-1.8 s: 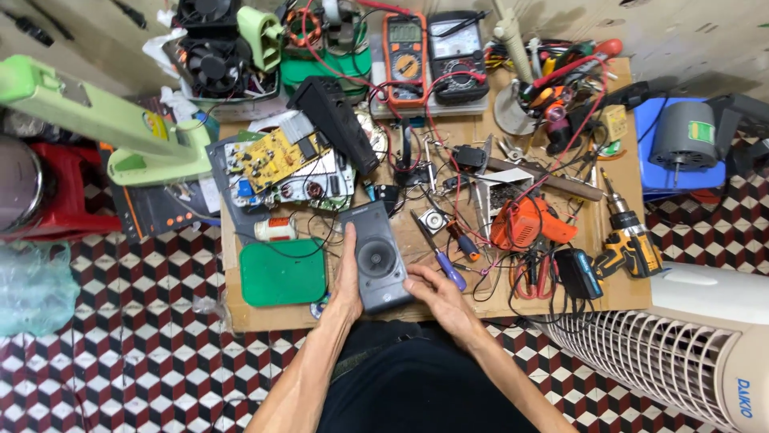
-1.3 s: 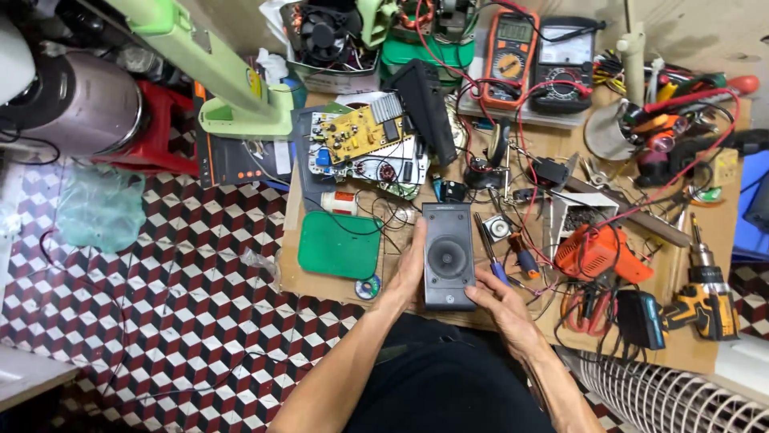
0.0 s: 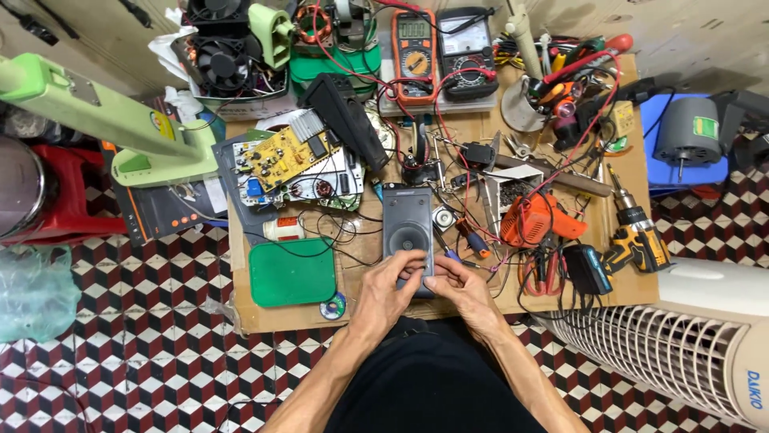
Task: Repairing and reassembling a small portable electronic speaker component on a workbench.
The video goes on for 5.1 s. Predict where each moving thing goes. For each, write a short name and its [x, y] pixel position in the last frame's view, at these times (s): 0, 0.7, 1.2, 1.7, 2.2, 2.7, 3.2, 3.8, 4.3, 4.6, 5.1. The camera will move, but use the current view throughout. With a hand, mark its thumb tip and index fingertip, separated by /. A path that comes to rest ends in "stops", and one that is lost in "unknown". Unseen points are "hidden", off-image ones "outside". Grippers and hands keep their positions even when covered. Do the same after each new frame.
small dark grey speaker: [407, 238] [399, 242] [406, 243] [411, 246] [415, 247] [413, 244] [405, 252] [410, 248] [404, 242] [395, 238] [388, 231]
purple-handled screwdriver: [451, 254] [451, 254] [451, 254] [451, 254] [451, 254] [451, 254] [451, 254] [451, 254] [451, 254] [451, 254] [502, 259]
left hand: [421, 273]/[422, 252] [407, 276]/[421, 246] [398, 267]/[390, 237] [391, 257]/[399, 248] [395, 260]/[400, 246] [391, 255]/[400, 243] [396, 222]/[405, 231] [402, 219]/[410, 228] [391, 213]/[403, 221] [380, 212]/[389, 212] [371, 208]/[382, 205]
right hand: [430, 282]/[428, 260] [422, 287]/[425, 261] [433, 283]/[429, 262] [438, 282]/[432, 264] [440, 269]/[431, 265] [437, 266]/[434, 255] [428, 273]/[427, 254] [434, 268]/[433, 246] [464, 261]/[458, 249] [460, 283]/[473, 267] [514, 271]/[519, 257]

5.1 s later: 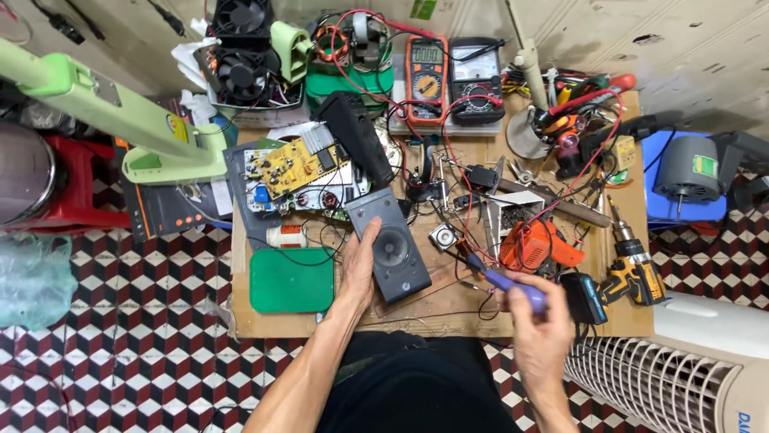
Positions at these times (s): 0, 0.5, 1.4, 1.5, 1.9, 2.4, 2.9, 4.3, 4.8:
small dark grey speaker: [388, 245] [389, 246] [380, 243] [379, 244] [410, 241] [407, 249] [416, 241] [401, 240] [399, 241]
purple-handled screwdriver: [499, 280] [488, 286] [494, 279] [487, 267] hidden hidden hidden hidden hidden
yellow and black cordless drill: [634, 272] [634, 272] [634, 272] [634, 272] [634, 272] [638, 272] [741, 310] [563, 342] [561, 343]
left hand: [373, 222]/[383, 219] [374, 221]/[384, 221] [364, 221]/[373, 218] [363, 221]/[370, 220] [398, 214]/[406, 215] [394, 223]/[402, 223] [404, 217]/[407, 215] [389, 215]/[397, 213] [386, 215]/[395, 214]
right hand: [510, 292]/[515, 279] [514, 292]/[518, 283] [515, 284]/[519, 276] [515, 277]/[514, 269] [493, 280]/[497, 256] [609, 273]/[609, 277] [706, 321]/[693, 301] [538, 368]/[535, 348] [534, 369]/[533, 346]

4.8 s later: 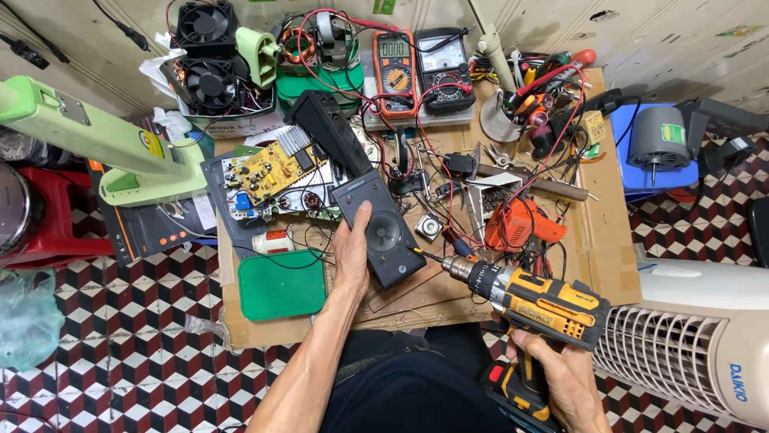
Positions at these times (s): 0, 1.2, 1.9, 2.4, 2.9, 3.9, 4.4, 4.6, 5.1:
small dark grey speaker: [380, 230] [388, 233] [387, 236] [397, 243] [400, 245] [402, 246] [397, 243] [401, 251] [400, 251]
yellow and black cordless drill: [538, 307] [523, 300] [517, 299] [493, 299] [494, 290] [488, 291] [506, 289] [496, 276] [488, 276]
left hand: [364, 206]/[374, 205] [386, 215]/[387, 212] [383, 216]/[386, 213] [392, 224]/[396, 223] [399, 224]/[401, 225] [402, 224]/[402, 225] [396, 224]/[396, 218] [401, 228]/[399, 223] [399, 227]/[402, 226]
right hand: [517, 335]/[515, 315] [500, 327]/[496, 317] [497, 329]/[496, 314] [478, 329]/[481, 309] [483, 320]/[483, 296] [478, 323]/[477, 308] [481, 317]/[482, 297] [468, 301]/[468, 290] [463, 300]/[464, 285]

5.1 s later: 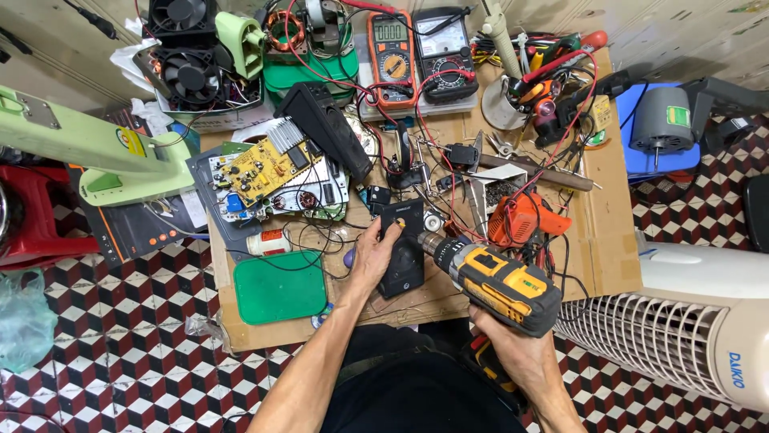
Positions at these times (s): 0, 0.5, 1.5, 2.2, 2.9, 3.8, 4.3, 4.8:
right hand: [472, 307]/[472, 291] [469, 308]/[471, 291] [482, 331]/[476, 311] [481, 328]/[477, 307] [478, 324]/[477, 302] [477, 316]/[479, 299] [481, 322]/[484, 303] [493, 315]/[493, 244]

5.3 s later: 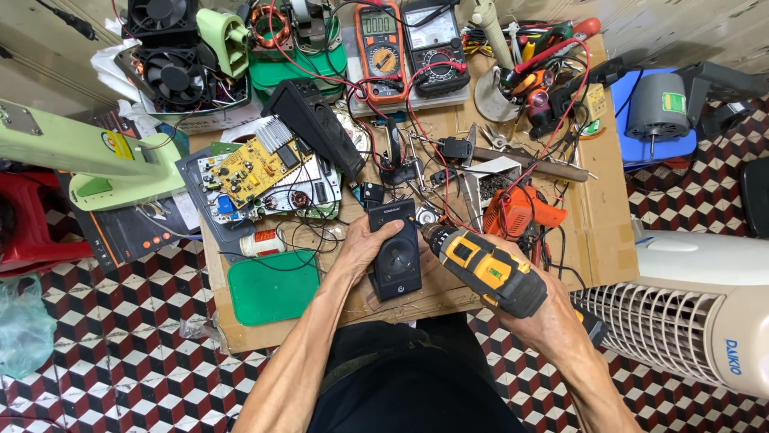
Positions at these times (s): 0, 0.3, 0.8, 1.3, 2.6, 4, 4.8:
small dark grey speaker: [394, 250] [394, 250] [391, 249] [390, 249] [388, 236] stops
yellow and black cordless drill: [489, 269] [487, 270] [489, 266] [489, 267] [483, 311] stops
left hand: [399, 224]/[400, 221] [399, 224]/[399, 221] [398, 225]/[399, 222] [397, 223]/[396, 220] [382, 276]/[366, 237] [389, 273]/[370, 236] [389, 273]/[372, 235]
right hand: [491, 303]/[493, 268] [481, 300]/[483, 245] [477, 294]/[481, 248] [475, 297]/[479, 276] [468, 343]/[470, 325] stops

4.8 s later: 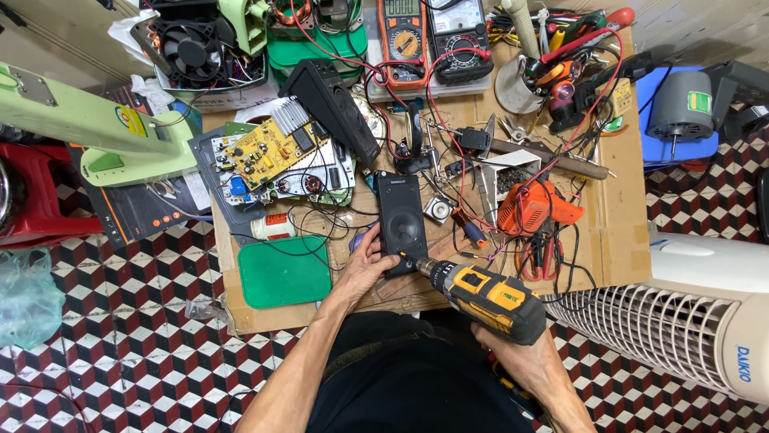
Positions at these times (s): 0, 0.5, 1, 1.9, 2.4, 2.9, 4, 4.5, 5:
small dark grey speaker: [402, 224] [409, 225] [412, 228] [415, 227] [413, 224] [415, 220] [456, 210] [349, 279] [258, 284]
yellow and black cordless drill: [491, 301] [489, 309] [494, 300] [496, 296] [491, 298] [494, 297] [612, 213] [606, 207] [606, 207]
left hand: [397, 261]/[380, 222] [404, 263]/[386, 221] [406, 264]/[388, 220] [409, 265]/[391, 219] [407, 264]/[388, 219] [408, 255]/[393, 215] [436, 232]/[454, 219] [336, 318]/[360, 273] [291, 298]/[272, 293]
right hand: [476, 331]/[477, 318] [480, 340]/[485, 313] [476, 326]/[484, 313] [482, 325]/[483, 306] [483, 325]/[486, 304] [486, 330]/[488, 308] [589, 232]/[588, 249] [441, 255]/[434, 276] [351, 257]/[342, 246]

